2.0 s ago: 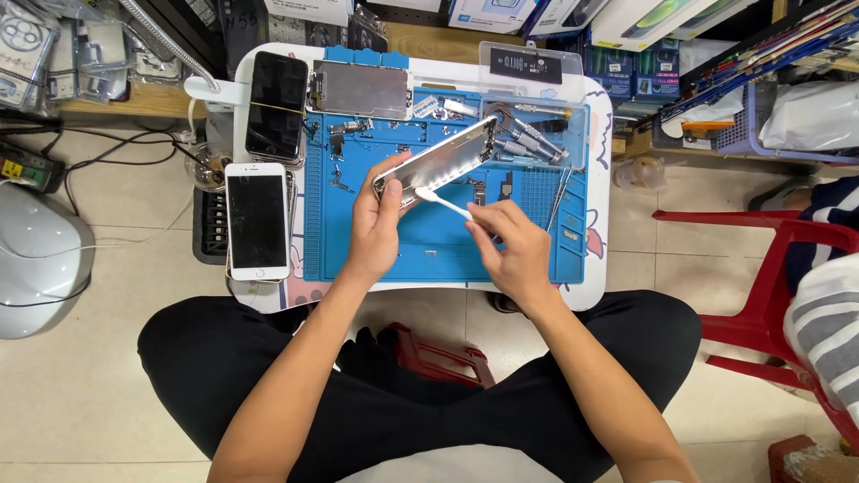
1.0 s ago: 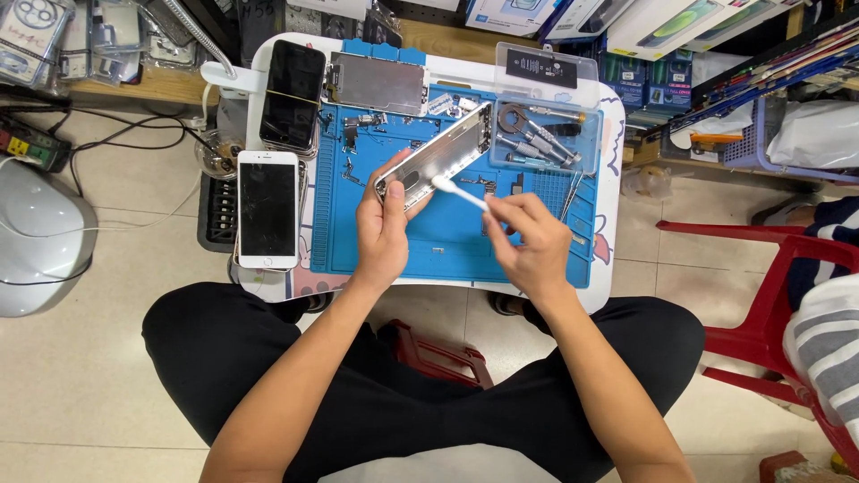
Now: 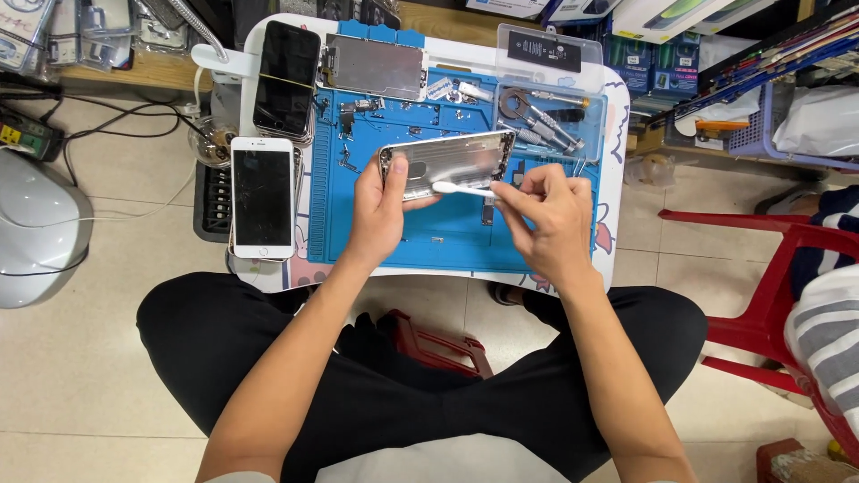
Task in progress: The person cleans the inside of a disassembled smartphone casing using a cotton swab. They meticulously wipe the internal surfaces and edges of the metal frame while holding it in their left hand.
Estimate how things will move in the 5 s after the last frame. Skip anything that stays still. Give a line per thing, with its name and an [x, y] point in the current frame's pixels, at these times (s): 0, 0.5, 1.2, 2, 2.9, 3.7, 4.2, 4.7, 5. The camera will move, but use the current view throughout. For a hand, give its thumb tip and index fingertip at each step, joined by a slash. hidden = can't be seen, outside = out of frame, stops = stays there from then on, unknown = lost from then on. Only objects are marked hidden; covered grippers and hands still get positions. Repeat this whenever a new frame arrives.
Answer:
silver smartphone back casing: [447, 164] [444, 168] [430, 169] [420, 161] [408, 160] [440, 185] [385, 153] [380, 156] [391, 164]
white swab-like cleaning brush: [474, 190] [466, 196] [473, 195] [508, 169] [486, 182] [511, 196] [452, 218] [462, 200] [467, 201]
left hand: [397, 157]/[417, 155] [397, 160]/[415, 157] [382, 164]/[396, 163] [370, 156]/[386, 157] [361, 152]/[373, 148] [486, 206]/[488, 170] [341, 172]/[414, 127] [344, 168]/[402, 136] [361, 169]/[406, 153]
right hand: [499, 195]/[493, 189] [491, 199]/[483, 194] [496, 197]/[489, 192] [529, 175]/[522, 167] [503, 197]/[495, 187] [488, 204]/[482, 223] [464, 230]/[456, 226] [477, 217]/[469, 207] [480, 218]/[475, 211]

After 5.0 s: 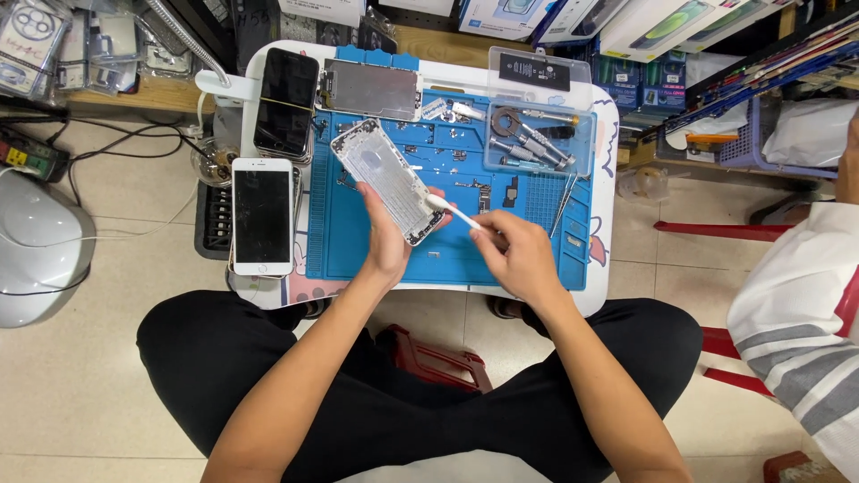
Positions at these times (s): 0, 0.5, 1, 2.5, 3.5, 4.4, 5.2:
silver smartphone back casing: [388, 181] [383, 178] [370, 177] [355, 175] [367, 178] [370, 181] [374, 183]
white swab-like cleaning brush: [462, 216] [436, 244] [446, 226] [429, 252] [443, 236] [447, 243] [432, 255]
left hand: [358, 186]/[402, 170] [351, 183]/[396, 167] [348, 193]/[403, 175] [334, 202]/[387, 165] [351, 208]/[396, 169] [344, 206]/[416, 171] [345, 215]/[414, 168]
right hand: [475, 232]/[469, 225] [449, 254]/[440, 250] [457, 242]/[452, 243] [434, 260]/[439, 264] [451, 238]/[453, 251] [453, 246]/[456, 260] [436, 261]/[439, 275]

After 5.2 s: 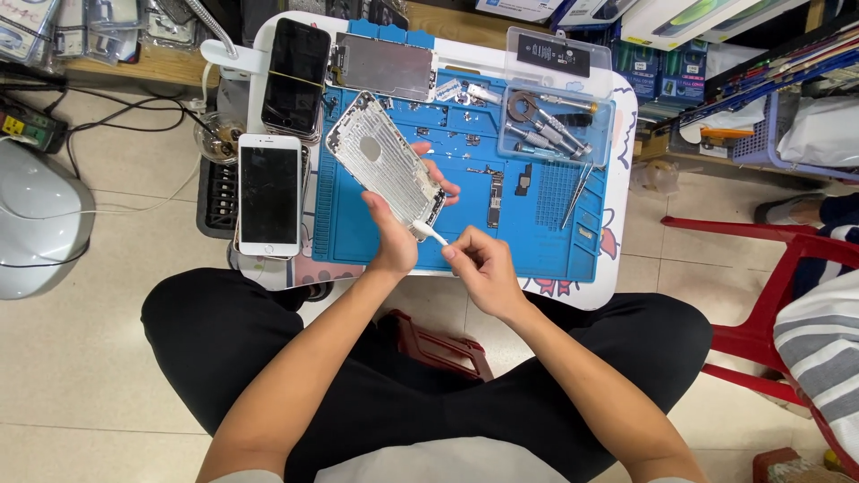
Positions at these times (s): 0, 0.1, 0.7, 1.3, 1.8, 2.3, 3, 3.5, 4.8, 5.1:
silver smartphone back casing: [385, 164] [387, 166] [375, 161] [394, 161] [387, 162] [384, 165] [404, 172] [409, 169] [388, 163] [384, 161]
white swab-like cleaning brush: [440, 240] [442, 241] [449, 217] [467, 215] [444, 244] [462, 217] [462, 210] [444, 235] [435, 245] [443, 247]
left hand: [354, 195]/[426, 149] [357, 197]/[430, 151] [346, 185]/[415, 141] [374, 198]/[430, 146] [367, 193]/[423, 147] [358, 183]/[423, 153] [374, 180]/[433, 153] [375, 175]/[445, 159] [354, 180]/[422, 148] [349, 188]/[422, 146]
right hand: [444, 246]/[447, 261] [444, 245]/[447, 261] [453, 227]/[458, 239] [471, 222]/[479, 232] [448, 249]/[456, 258] [463, 223]/[471, 233] [464, 220]/[472, 235] [443, 243]/[455, 253] [437, 252]/[449, 265] [444, 253]/[455, 263]

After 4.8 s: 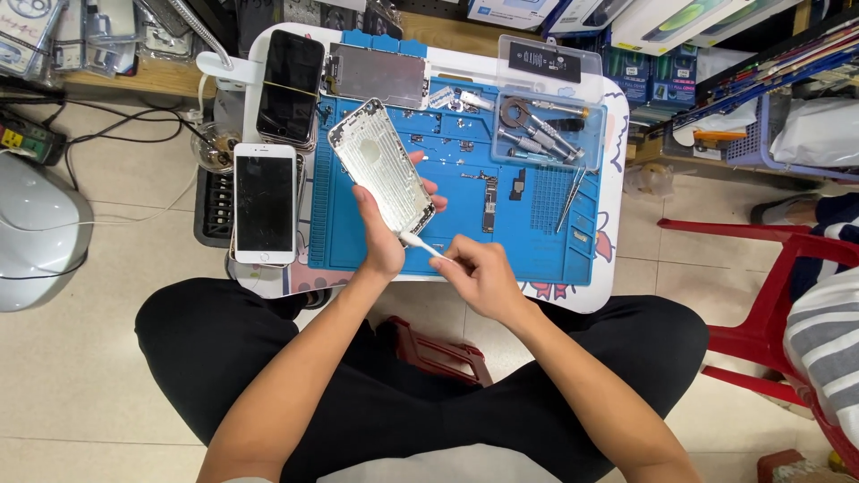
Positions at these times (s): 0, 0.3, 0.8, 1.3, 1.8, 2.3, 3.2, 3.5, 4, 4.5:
silver smartphone back casing: [383, 170] [378, 169] [378, 170] [386, 173] [441, 205] [443, 228] [448, 229] [445, 223] [448, 228] [446, 217]
white swab-like cleaning brush: [431, 251] [438, 253] [445, 232] [499, 206] [474, 205] [485, 190] [488, 188] [489, 188] [484, 190] [487, 181]
left hand: [348, 188]/[416, 156] [343, 197]/[416, 153] [344, 197]/[413, 157] [372, 185]/[431, 172] [452, 221]/[438, 172] [453, 214]/[448, 214] [459, 221]/[446, 168] [454, 214]/[434, 168] [459, 219]/[439, 176] [449, 206]/[431, 172]
right hand: [433, 259]/[444, 271] [439, 259]/[451, 269] [448, 241]/[458, 255] [495, 213]/[499, 229] [500, 216]/[484, 203] [504, 207]/[511, 204] [509, 198]/[514, 198] [510, 199]/[514, 200] [503, 203]/[508, 205] [507, 197]/[513, 200]

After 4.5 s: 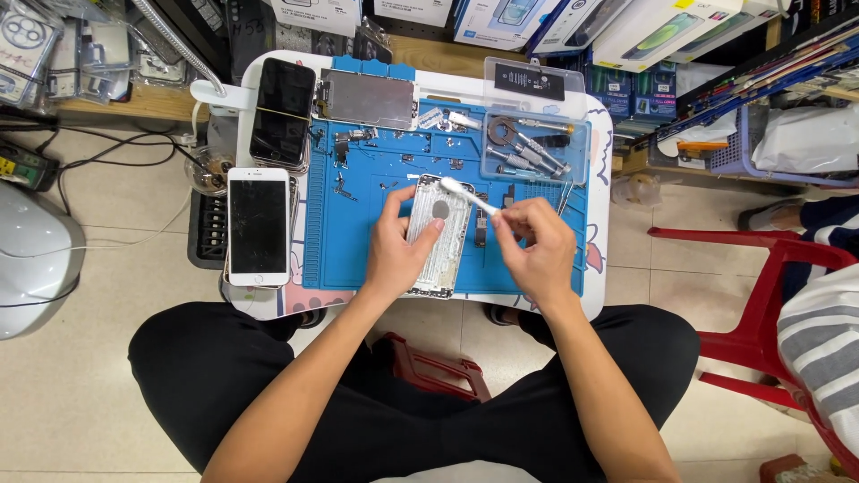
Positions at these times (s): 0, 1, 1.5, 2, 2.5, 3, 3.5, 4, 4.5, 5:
silver smartphone back casing: [438, 236] [441, 240] [426, 219] [426, 218] [425, 216] [433, 210] [429, 208] [434, 228] [408, 217] [366, 184]
white swab-like cleaning brush: [476, 201] [474, 201] [479, 203] [487, 193] [461, 214] [444, 226] [443, 229] [444, 227] [432, 245] [425, 252]
left hand: [441, 226]/[422, 193] [437, 231]/[436, 204] [415, 210]/[411, 185] [416, 206]/[413, 182] [407, 198]/[417, 181] [400, 205]/[455, 191] [419, 223]/[426, 175] [427, 229]/[449, 207] [399, 224]/[390, 188] [356, 196]/[345, 160]
right hand: [497, 216]/[502, 219] [494, 217]/[496, 220] [498, 215]/[503, 218] [506, 210]/[509, 214] [478, 228]/[482, 230] [460, 245]/[462, 246] [458, 249]/[455, 251] [458, 251]/[460, 250] [448, 265]/[449, 264] [442, 269]/[445, 271]

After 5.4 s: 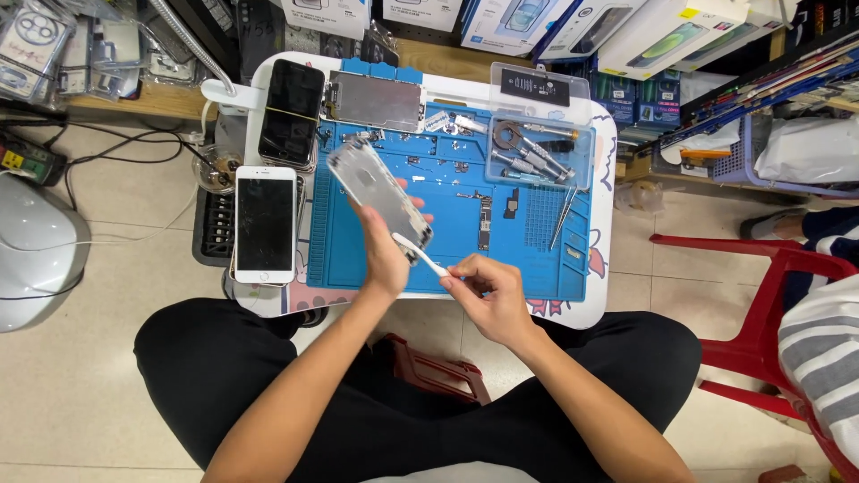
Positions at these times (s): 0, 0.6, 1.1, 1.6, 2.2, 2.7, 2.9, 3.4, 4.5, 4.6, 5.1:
silver smartphone back casing: [380, 196] [374, 190] [372, 187] [416, 211] [438, 220] [442, 229] [430, 217] [419, 213] [423, 219] [420, 215] [421, 211]
white swab-like cleaning brush: [427, 259] [442, 231] [439, 246] [461, 217] [470, 215] [491, 196] [493, 195] [477, 201] [480, 202] [471, 213] [477, 210]
left hand: [361, 207]/[366, 171] [349, 199]/[359, 158] [351, 197]/[355, 153] [392, 203]/[412, 178] [416, 202]/[459, 206] [429, 211]/[465, 219] [417, 199]/[453, 199] [406, 199]/[436, 194] [421, 211]/[436, 185] [416, 206]/[431, 178] [417, 207]/[429, 182]
right hand: [445, 275]/[450, 278] [458, 248]/[468, 255] [455, 256]/[465, 266] [477, 231]/[483, 239] [486, 227]/[493, 237] [506, 209]/[512, 222] [507, 209]/[515, 221] [493, 214]/[501, 225] [497, 213]/[505, 226] [489, 219]/[499, 235] [496, 219]/[504, 229]

